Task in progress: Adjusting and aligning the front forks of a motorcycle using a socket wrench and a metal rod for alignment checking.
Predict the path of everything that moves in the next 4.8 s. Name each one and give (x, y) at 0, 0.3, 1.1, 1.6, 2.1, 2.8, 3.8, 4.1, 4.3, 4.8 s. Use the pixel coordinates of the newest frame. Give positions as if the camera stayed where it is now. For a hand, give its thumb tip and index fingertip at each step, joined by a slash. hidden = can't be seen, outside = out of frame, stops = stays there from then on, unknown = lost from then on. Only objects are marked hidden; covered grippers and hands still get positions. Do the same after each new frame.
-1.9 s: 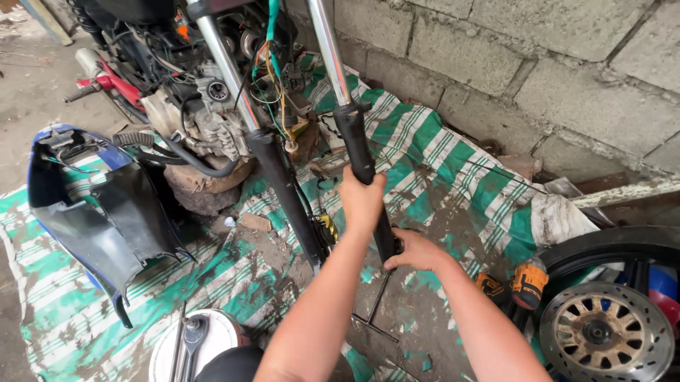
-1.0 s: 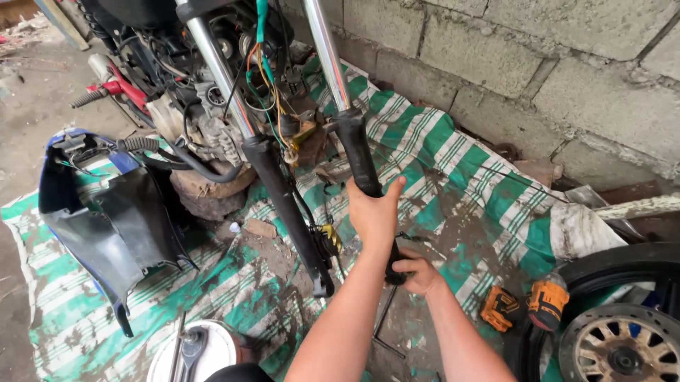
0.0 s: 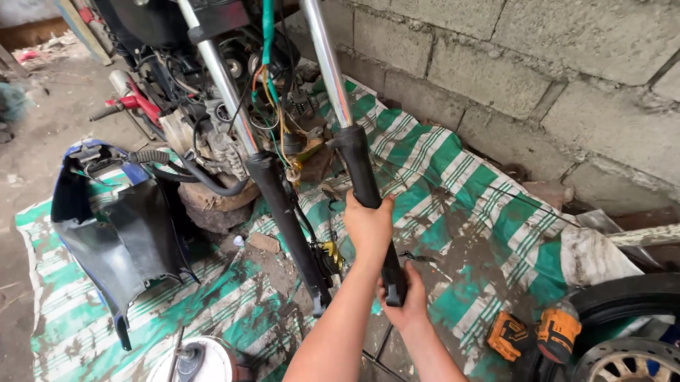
black motorcycle fork leg: (368, 199) (369, 198) (371, 193) (398, 215) (410, 221) (423, 208) (390, 220) stops
ratchet socket wrench: (189, 364) (189, 364) (189, 364) (189, 364) (189, 364) (189, 364) outside (179, 370) (198, 315) outside
small chrome socket bit: hidden hidden hidden (185, 358) (185, 358) (185, 358) (219, 371) (191, 345) (163, 302) (417, 338)
left hand: (389, 197)/(369, 196) (390, 208)/(382, 192) (396, 197)/(388, 190) outside outside outside (209, 360)/(205, 345) (191, 324)/(189, 307) (183, 268)/(181, 256) (445, 350)/(428, 341)
right hand: (409, 264)/(396, 268) (408, 263)/(395, 267) (404, 253)/(395, 263) (408, 283)/(395, 265) (405, 252)/(418, 246) (417, 253)/(434, 255) (486, 310)/(490, 297) (454, 350)/(454, 324) (424, 367)/(421, 323) outside/(441, 365)

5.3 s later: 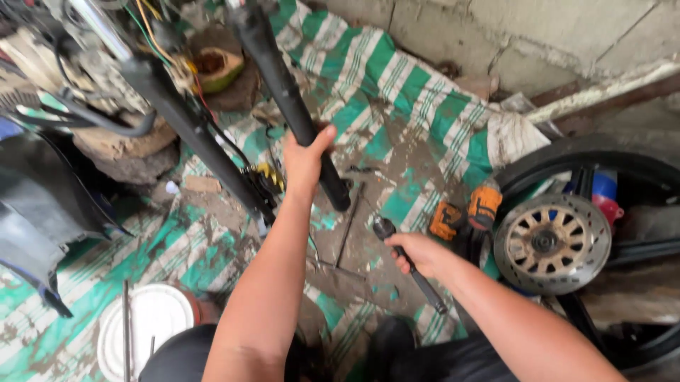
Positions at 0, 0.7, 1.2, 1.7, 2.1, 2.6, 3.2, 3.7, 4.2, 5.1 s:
black motorcycle fork leg: (292, 106) (301, 103) (292, 117) (304, 114) (302, 114) (317, 129) stops
ratchet socket wrench: (411, 265) (406, 252) (399, 264) (402, 270) (402, 272) (403, 265) (403, 260) (406, 244) (407, 253) (389, 290)
small chrome socket bit: (376, 221) (373, 213) (371, 219) (366, 226) (367, 223) (361, 214) (356, 214) (358, 214) (357, 216) (336, 238)
left hand: (335, 129)/(322, 127) (346, 145)/(335, 140) (343, 134)/(313, 142) (336, 153)/(330, 133) (340, 131)/(319, 133) (304, 185)/(308, 172) (359, 211)/(358, 204) (360, 209)/(359, 204) (361, 211)/(357, 205) (358, 245)/(353, 238)
right hand: (388, 242)/(392, 247) (379, 224)/(388, 233) (375, 235)/(383, 241) (376, 250)/(382, 253) (375, 250)/(380, 250) (378, 252)/(380, 247) (371, 247)/(373, 247) (380, 235)/(381, 239) (378, 241)/(382, 244) (359, 255)/(358, 258)

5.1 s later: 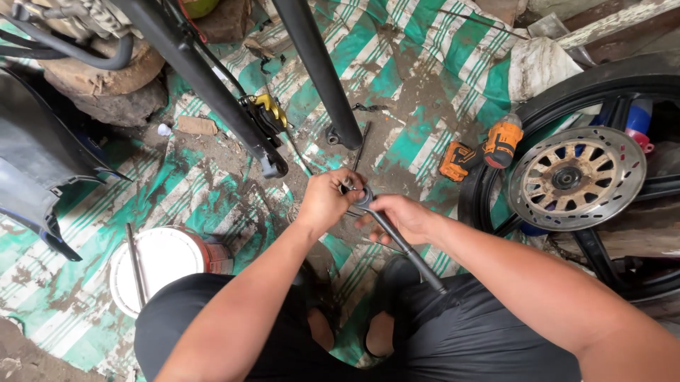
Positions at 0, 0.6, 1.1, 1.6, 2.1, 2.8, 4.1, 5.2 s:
black motorcycle fork leg: (322, 72) (322, 72) (322, 72) (322, 72) (322, 72) (322, 72) (322, 72) (305, 43)
ratchet socket wrench: (399, 240) (405, 238) (406, 270) (379, 264) stops
small chrome socket bit: (345, 189) (336, 200) (351, 191) (355, 185) (366, 173) (370, 171) (363, 164) (367, 173)
left hand: (368, 195)/(363, 188) (355, 196)/(355, 196) (359, 203)/(356, 196) (369, 194)/(356, 198) (365, 174)/(356, 163) (370, 163)/(368, 161) (368, 158)/(368, 155) (377, 98)/(342, 111)
right hand: (369, 206)/(368, 209) (395, 192)/(384, 179) (369, 276)/(365, 275) (372, 211)/(355, 193) (373, 182)/(372, 170) (369, 179)/(366, 170) (362, 164)/(358, 159) (362, 178)/(362, 164)

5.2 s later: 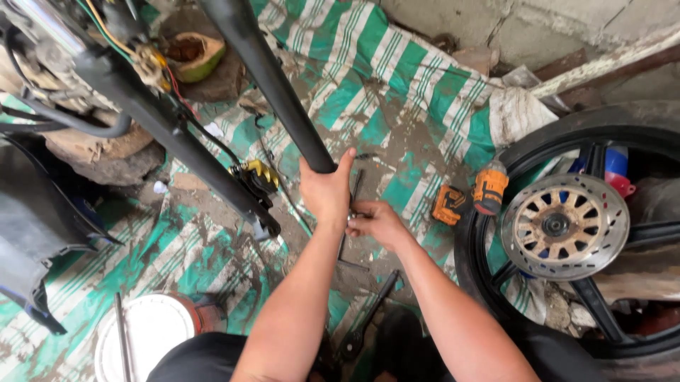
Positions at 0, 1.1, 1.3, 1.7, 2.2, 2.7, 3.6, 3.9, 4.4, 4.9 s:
black motorcycle fork leg: (285, 106) (289, 105) (291, 107) (290, 109) (295, 108) (289, 108) (294, 112) stops
left hand: (357, 152)/(324, 163) (347, 155)/(337, 157) (350, 168)/(334, 155) (354, 151)/(329, 157) (352, 166)/(335, 155) (346, 156)/(331, 160) (349, 162)/(339, 163) (357, 176)/(344, 168) (364, 155)/(340, 162) (357, 173)/(345, 166)

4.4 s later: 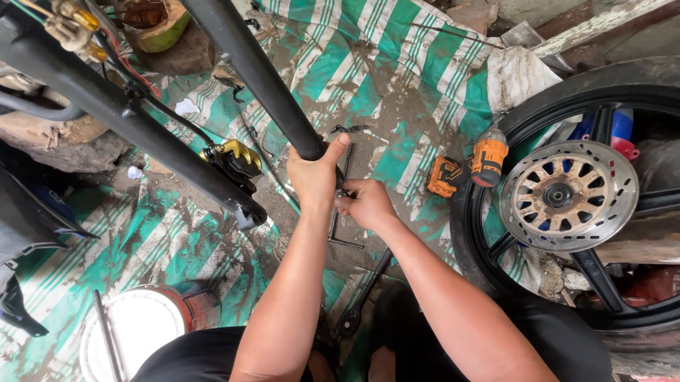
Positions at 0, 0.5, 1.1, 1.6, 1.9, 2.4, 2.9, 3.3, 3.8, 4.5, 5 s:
black motorcycle fork leg: (273, 95) (270, 94) (270, 94) (272, 99) (279, 110) (302, 106) (283, 133) (275, 135) (265, 143) (265, 134) (267, 132)
long metal rod: (107, 336) (107, 336) (107, 336) (107, 336) (107, 336) (107, 336) (107, 336) (107, 336) (119, 341) (204, 246) (212, 243)
left hand: (349, 138)/(323, 146) (342, 158)/(328, 150) (341, 152)/(331, 148) (330, 143)/(327, 147) (316, 137)/(317, 148) (347, 153)/(334, 145) (288, 248)/(272, 254) (135, 377)/outside outside (159, 279)/(164, 275) (169, 273)/(174, 268)
right hand: (340, 202)/(338, 189) (336, 203)/(334, 193) (337, 203)/(334, 194) (335, 202)/(332, 193) (332, 203)/(330, 196) (343, 192)/(341, 189) (343, 192)/(341, 183) (334, 192)/(332, 175) (347, 188)/(329, 159) (338, 192)/(335, 161) (336, 194)/(335, 164)

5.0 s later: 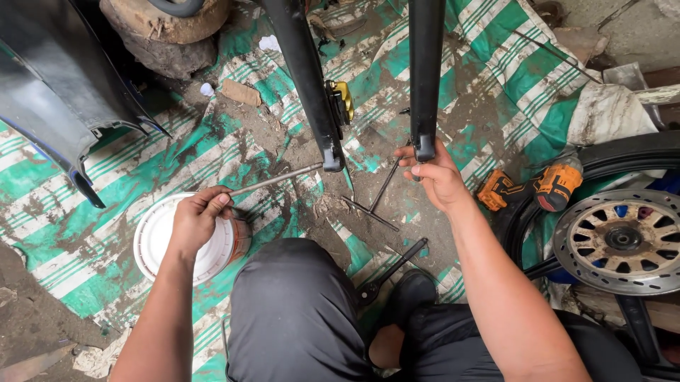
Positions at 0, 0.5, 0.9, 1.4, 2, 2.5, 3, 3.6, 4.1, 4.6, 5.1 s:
black motorcycle fork leg: (426, 76) (425, 77) (426, 78) (434, 75) (438, 87) (431, 80) (438, 78) (434, 76) stops
long metal rod: (269, 181) (274, 183) (273, 181) (302, 171) (359, 160) (365, 162) (367, 163) (357, 166) stops
left hand: (225, 196)/(230, 193) (231, 198)/(235, 195) (230, 190)/(233, 188) (255, 175)/(255, 182) (312, 169)/(310, 168) (331, 181)/(316, 184) (322, 178)/(317, 183) (212, 114)/(250, 126) (274, 110)/(305, 122) (231, 114)/(265, 116) (236, 120)/(267, 119)
right hand: (413, 170)/(419, 141) (412, 172)/(419, 143) (410, 173)/(417, 144) (409, 172)/(415, 141) (401, 161)/(407, 148) (400, 151)/(411, 150) (410, 150)/(417, 145) (405, 155)/(413, 147) (398, 154)/(408, 151) (403, 155)/(410, 154) (405, 157)/(410, 152)

